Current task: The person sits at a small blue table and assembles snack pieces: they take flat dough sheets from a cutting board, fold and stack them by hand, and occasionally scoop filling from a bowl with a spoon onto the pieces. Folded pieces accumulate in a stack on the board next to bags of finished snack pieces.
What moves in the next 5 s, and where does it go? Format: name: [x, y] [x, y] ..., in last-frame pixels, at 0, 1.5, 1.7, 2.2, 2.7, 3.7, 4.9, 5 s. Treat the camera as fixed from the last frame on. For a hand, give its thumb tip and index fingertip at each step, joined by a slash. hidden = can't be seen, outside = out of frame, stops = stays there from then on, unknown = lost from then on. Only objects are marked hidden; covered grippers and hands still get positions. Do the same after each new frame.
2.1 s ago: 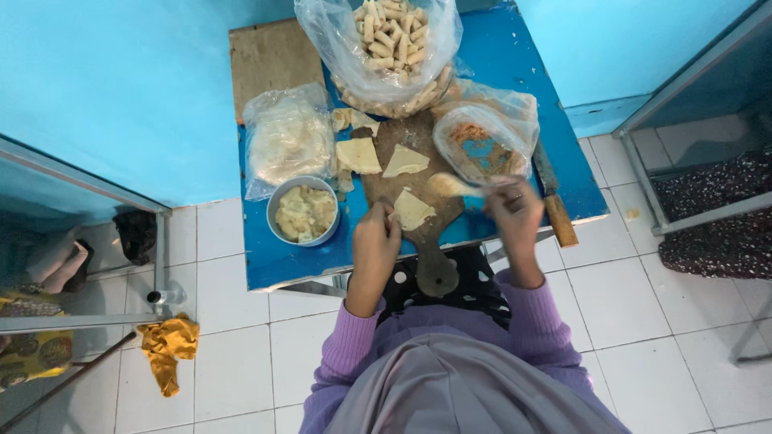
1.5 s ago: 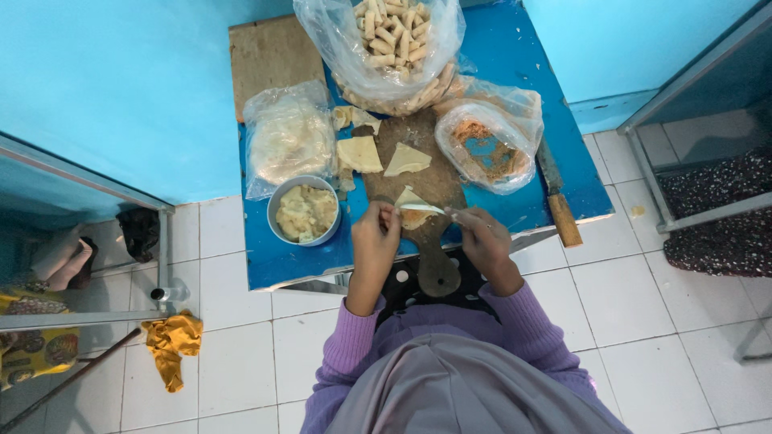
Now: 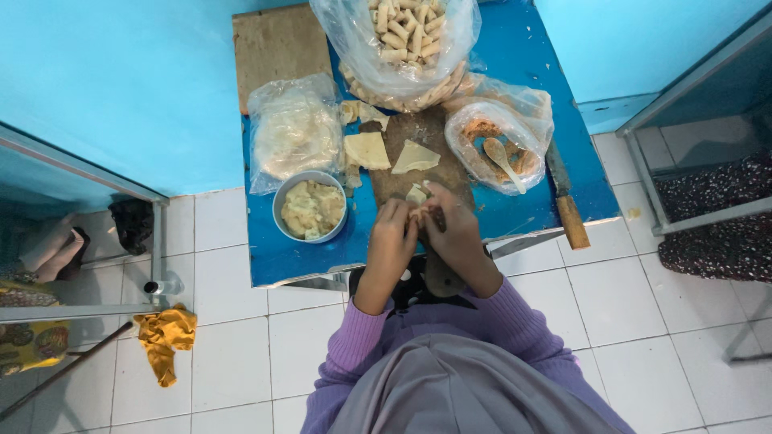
dough wrapper piece: [417, 199] [415, 195] [414, 195] [414, 198] [415, 193] [410, 180] hidden hidden
left hand: [414, 219]/[415, 208] [413, 208]/[411, 205] [412, 206]/[409, 202] [411, 215]/[411, 210] [407, 207]/[409, 199] [402, 186]/[399, 167] [394, 163]/[390, 156] [396, 164]/[392, 156]
right hand: [425, 214]/[432, 184] [427, 206]/[418, 180] [427, 215]/[420, 192] [425, 214]/[414, 186] [426, 202]/[411, 174] [424, 187]/[414, 161] [495, 113]/[507, 81] [501, 152]/[511, 137]

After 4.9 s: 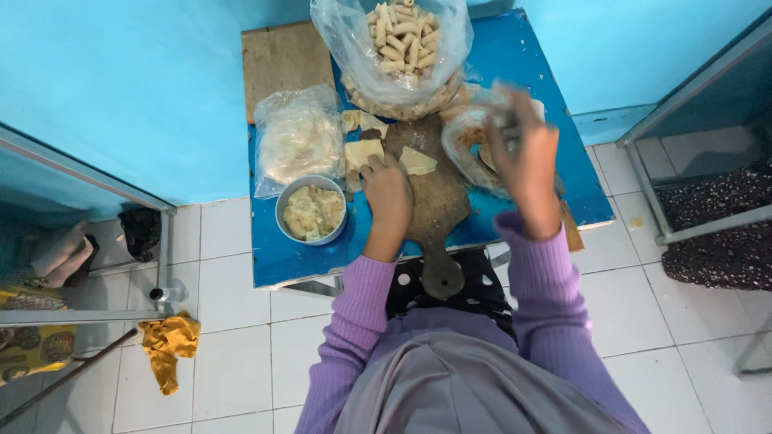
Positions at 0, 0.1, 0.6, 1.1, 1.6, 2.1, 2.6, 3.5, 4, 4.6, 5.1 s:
small plastic spoon: [489, 158] [489, 158] [509, 161] [503, 169] [433, 207] [422, 211] [504, 165] stops
dough wrapper piece: [417, 162] [417, 162] [418, 162] [416, 212] [416, 214] [415, 213] [419, 213] [416, 208] [410, 205] stops
left hand: [394, 170]/[390, 164] [396, 171]/[392, 163] [401, 159]/[398, 145] [403, 210]/[394, 201] [400, 221]/[389, 200] [389, 214]/[391, 207] [408, 220]/[406, 214] [410, 223]/[415, 216] [410, 224]/[413, 216] [410, 220]/[413, 212] [407, 215]/[407, 212]
right hand: [490, 121]/[500, 90] [498, 159]/[507, 144] [520, 175]/[528, 157] [526, 176]/[536, 160] [462, 206]/[464, 191] [456, 227]/[450, 220] [517, 180]/[528, 166] [425, 218]/[432, 187] [417, 227]/[418, 195] [423, 222]/[423, 195] [423, 217]/[417, 201]

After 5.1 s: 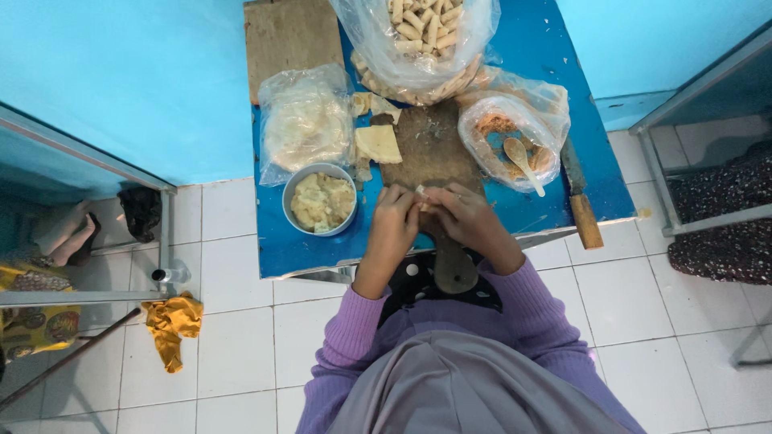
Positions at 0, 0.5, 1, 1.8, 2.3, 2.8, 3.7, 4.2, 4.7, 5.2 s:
dough wrapper piece: [420, 194] [421, 194] [420, 189] [416, 181] [424, 186] [436, 188] hidden hidden hidden hidden
stack of dough sheets: [378, 143] [378, 143] [378, 143] [378, 143] [378, 143] [378, 143] [373, 140] [407, 152] [420, 168] [419, 171]
left hand: [417, 205]/[417, 201] [420, 206]/[421, 201] [414, 196]/[414, 190] [401, 182]/[400, 168] [419, 193]/[419, 174] [429, 197]/[421, 186] [405, 182]/[401, 185] [412, 162]/[409, 151] [422, 180]/[418, 162] [420, 183]/[414, 165]
right hand: [433, 207]/[427, 191] [430, 201]/[423, 172] [428, 199]/[422, 183] [428, 188]/[421, 158] [433, 184]/[431, 147] [442, 187]/[426, 156] [379, 139]/[368, 102] [422, 176]/[429, 141] [430, 183]/[443, 148] [427, 188]/[440, 157]

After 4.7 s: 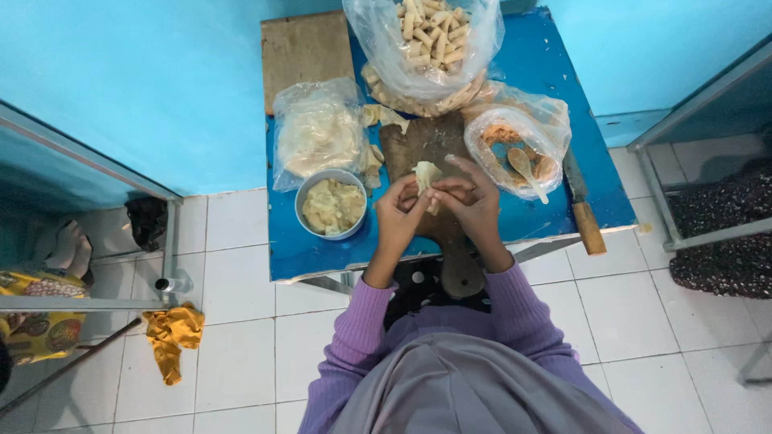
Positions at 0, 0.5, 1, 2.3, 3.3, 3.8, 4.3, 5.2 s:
stack of dough sheets: [426, 177] [425, 180] [427, 188] [414, 179] [410, 192] [416, 184] [409, 191] [412, 191]
left hand: [428, 188]/[424, 171] [426, 192]/[421, 174] [424, 191]/[421, 178] [416, 186]/[410, 174] [401, 184]/[398, 184] [410, 187]/[408, 176] stops
right hand: [436, 192]/[449, 158] [433, 197]/[446, 167] [438, 193]/[452, 165] [425, 202]/[436, 169] [439, 176]/[435, 152] [420, 204]/[428, 173] [442, 186]/[449, 155] [437, 202]/[436, 174]

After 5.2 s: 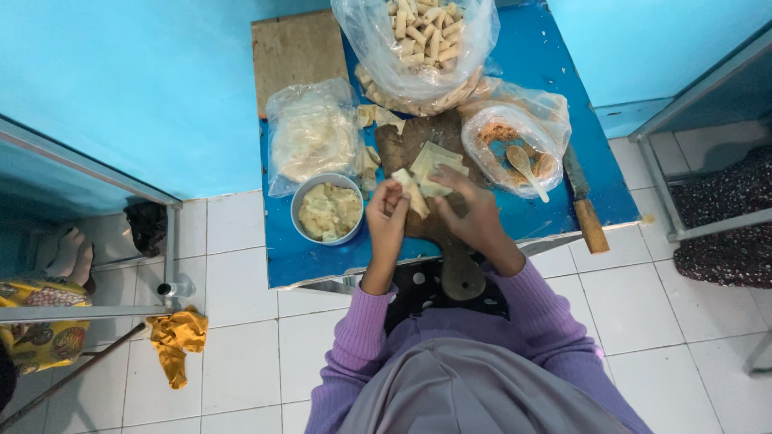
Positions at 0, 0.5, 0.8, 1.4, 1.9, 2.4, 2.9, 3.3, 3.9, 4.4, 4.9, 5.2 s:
stack of dough sheets: [410, 192] [407, 196] [405, 193] [417, 182] [423, 183] [420, 187] [429, 200] [397, 195] [403, 197] [446, 203] [444, 196] [443, 183]
left hand: [408, 190]/[404, 181] [403, 189]/[399, 183] [399, 188]/[396, 186] [422, 199]/[419, 188] [420, 196]/[422, 192] [423, 199]/[417, 200] [420, 202]/[421, 200] [391, 200]/[391, 199] [392, 203]/[392, 203] [446, 210]/[425, 203] [437, 221]/[422, 202] [348, 237]/[261, 211]
right hand: [436, 202]/[434, 175] [467, 171]/[479, 141] [454, 197]/[443, 178] [421, 217]/[435, 173] [432, 203]/[444, 168] [430, 209]/[430, 182] [441, 201]/[451, 164] [482, 170]/[492, 154] [450, 213]/[450, 197] [458, 202]/[462, 169] [448, 201]/[446, 172] [446, 199]/[449, 178]

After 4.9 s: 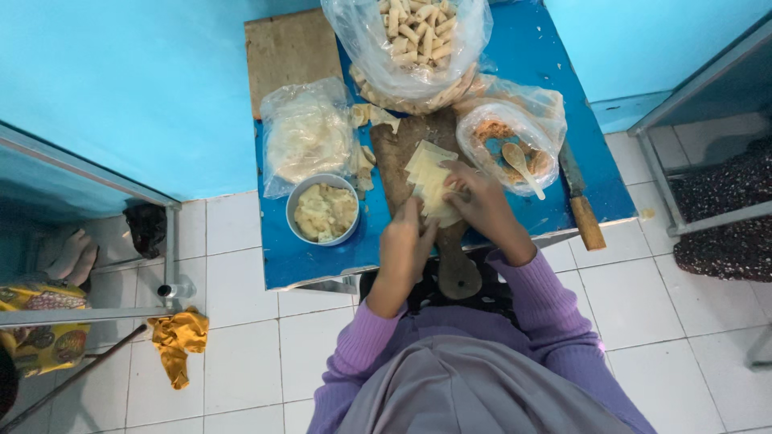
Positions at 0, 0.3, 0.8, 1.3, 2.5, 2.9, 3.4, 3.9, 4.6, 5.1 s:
blue bowl of dough scraps: [323, 210] [323, 210] [356, 216] [355, 215] [357, 215] [357, 213] [356, 213] [358, 213] stops
left hand: [434, 220]/[419, 201] [345, 237]/[256, 212] [378, 243]/[345, 212] [381, 241]/[352, 213] [384, 240]/[357, 213] [383, 236]/[355, 216] [383, 235]/[351, 215] [383, 235]/[355, 216] [386, 234]/[354, 214] [388, 238]/[342, 210]
right hand: [445, 199]/[442, 171] [443, 198]/[445, 176] [413, 229]/[388, 213] [401, 228]/[376, 218] [404, 219]/[383, 213] [406, 226]/[378, 215] [421, 236]/[382, 220] [406, 223]/[391, 219] [417, 232]/[390, 216] [415, 231]/[392, 228]

